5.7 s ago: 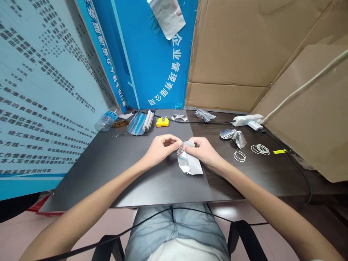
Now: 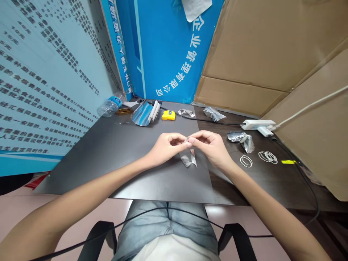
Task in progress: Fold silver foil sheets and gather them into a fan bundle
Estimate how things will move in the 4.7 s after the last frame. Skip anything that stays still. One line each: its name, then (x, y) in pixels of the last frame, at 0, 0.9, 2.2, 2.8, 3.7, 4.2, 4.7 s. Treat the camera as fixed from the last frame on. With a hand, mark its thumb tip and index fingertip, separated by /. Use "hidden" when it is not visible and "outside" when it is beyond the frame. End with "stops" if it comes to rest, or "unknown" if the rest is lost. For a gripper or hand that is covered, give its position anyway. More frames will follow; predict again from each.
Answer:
silver foil sheet: (188, 154) (186, 154) (184, 149) (183, 147) (178, 140) (179, 138) (190, 156)
left hand: (195, 145)/(191, 146) (191, 141)/(184, 144) (186, 135)/(180, 139) (184, 132)/(183, 133) (180, 126)/(178, 132) (180, 123)/(178, 129) (196, 141)/(195, 147)
right hand: (188, 139)/(189, 142) (190, 137)/(189, 140) (185, 142)/(188, 146) (186, 142)/(187, 149) (184, 142)/(185, 148) (188, 142)/(193, 153) (192, 137)/(192, 137)

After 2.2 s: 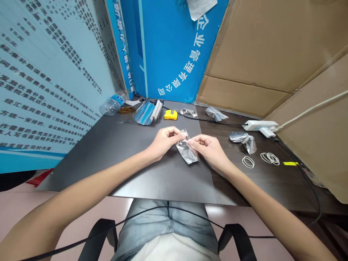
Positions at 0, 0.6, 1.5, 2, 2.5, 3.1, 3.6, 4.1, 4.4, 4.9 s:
silver foil sheet: (186, 149) (185, 146) (180, 140) (181, 137) (192, 155) stops
left hand: (189, 135)/(183, 139) (186, 132)/(185, 132) (183, 126)/(181, 132) (183, 122)/(181, 128) (199, 141)/(197, 147) (193, 142)/(191, 150) (190, 143)/(190, 148) (192, 143)/(192, 148) (193, 144)/(192, 148) (194, 142)/(189, 147)
right hand: (188, 142)/(190, 146) (188, 141)/(189, 148) (187, 142)/(187, 148) (190, 142)/(195, 153) (195, 137)/(194, 137) (193, 138)/(194, 141) (195, 144)/(191, 144) (193, 141)/(193, 144) (193, 139)/(194, 144) (191, 142)/(192, 139)

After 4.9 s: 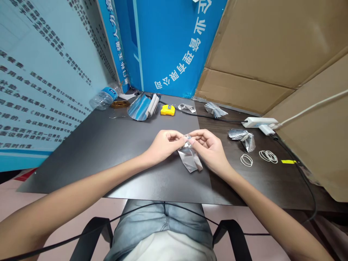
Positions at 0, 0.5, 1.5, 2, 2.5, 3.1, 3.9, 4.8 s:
silver foil sheet: (190, 156) (189, 157) (189, 158) (188, 158) (188, 161) (189, 157) (191, 157) (191, 130)
left hand: (191, 141)/(187, 145) (191, 141)/(188, 145) (192, 139)/(183, 151) (188, 140)/(186, 148) (189, 142)/(186, 150) (189, 139)/(181, 150) (190, 141)/(186, 146) (185, 129)/(182, 136)
right hand: (189, 140)/(190, 136) (190, 143)/(190, 143) (194, 147)/(191, 152) (191, 138)/(191, 143) (188, 142)/(191, 149) (190, 141)/(191, 145) (189, 142)/(191, 145) (197, 133)/(193, 128)

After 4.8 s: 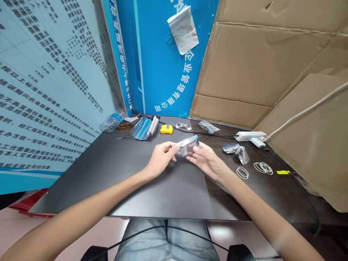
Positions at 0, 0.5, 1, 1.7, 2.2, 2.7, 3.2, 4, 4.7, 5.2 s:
silver foil sheet: (187, 146) (192, 166) (186, 150) (184, 145) (184, 145) (184, 145) (184, 144) (186, 145) (183, 143) (184, 143)
left hand: (181, 145)/(180, 151) (189, 159)/(188, 148) (184, 156)/(179, 157) (183, 156)/(178, 155) (182, 157)/(178, 155) (182, 156)/(175, 156) (181, 159)/(179, 157) (183, 158)/(180, 156) (181, 156)/(179, 157) (181, 156)/(178, 156)
right hand: (191, 149)/(189, 144) (185, 161)/(192, 165) (186, 151)/(188, 144) (188, 154)/(182, 156) (185, 158)/(181, 157) (186, 159)/(180, 157) (183, 160)/(180, 158) (187, 160)/(182, 161) (181, 155)/(183, 155) (182, 157)/(184, 157)

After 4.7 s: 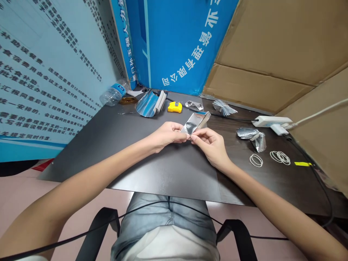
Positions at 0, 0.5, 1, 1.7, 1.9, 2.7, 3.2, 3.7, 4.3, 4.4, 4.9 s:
silver foil sheet: (196, 123) (197, 123) (197, 124) (197, 123) (197, 124) (198, 119) (199, 119) (193, 140) (196, 146) (196, 146) (199, 152)
left hand: (192, 138)/(189, 139) (192, 138)/(188, 138) (191, 139)/(187, 138) (191, 139)/(190, 138) (191, 139)/(189, 138) (195, 135)/(192, 132) (196, 136)/(190, 133) (187, 131)/(182, 133) (193, 132)/(195, 137) (192, 132)/(196, 135) (194, 138)/(191, 135)
right hand: (191, 137)/(193, 137) (192, 139)/(194, 139) (190, 139)/(194, 140) (191, 138)/(194, 138) (191, 138)/(194, 139) (194, 132)/(207, 124) (194, 130)/(204, 128) (234, 143)/(196, 131) (197, 133)/(197, 131) (197, 134)/(195, 133) (195, 138)/(197, 131)

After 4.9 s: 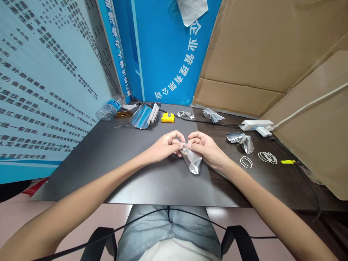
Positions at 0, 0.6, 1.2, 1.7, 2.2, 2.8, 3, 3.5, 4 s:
silver foil sheet: (191, 159) (192, 132) (193, 145) (185, 170) (180, 177) stops
left hand: (186, 145)/(183, 143) (180, 133)/(180, 132) (179, 146)/(183, 129) (166, 171)/(174, 170) (163, 180)/(172, 184) (164, 184)/(176, 182) (163, 185)/(175, 187) (165, 182)/(174, 177) (160, 184)/(171, 185)
right hand: (187, 146)/(189, 139) (211, 145)/(218, 132) (210, 149)/(210, 146) (203, 173)/(196, 175) (198, 183)/(188, 184) (199, 188)/(190, 188) (198, 188)/(190, 188) (201, 187)/(193, 193) (200, 188)/(191, 189)

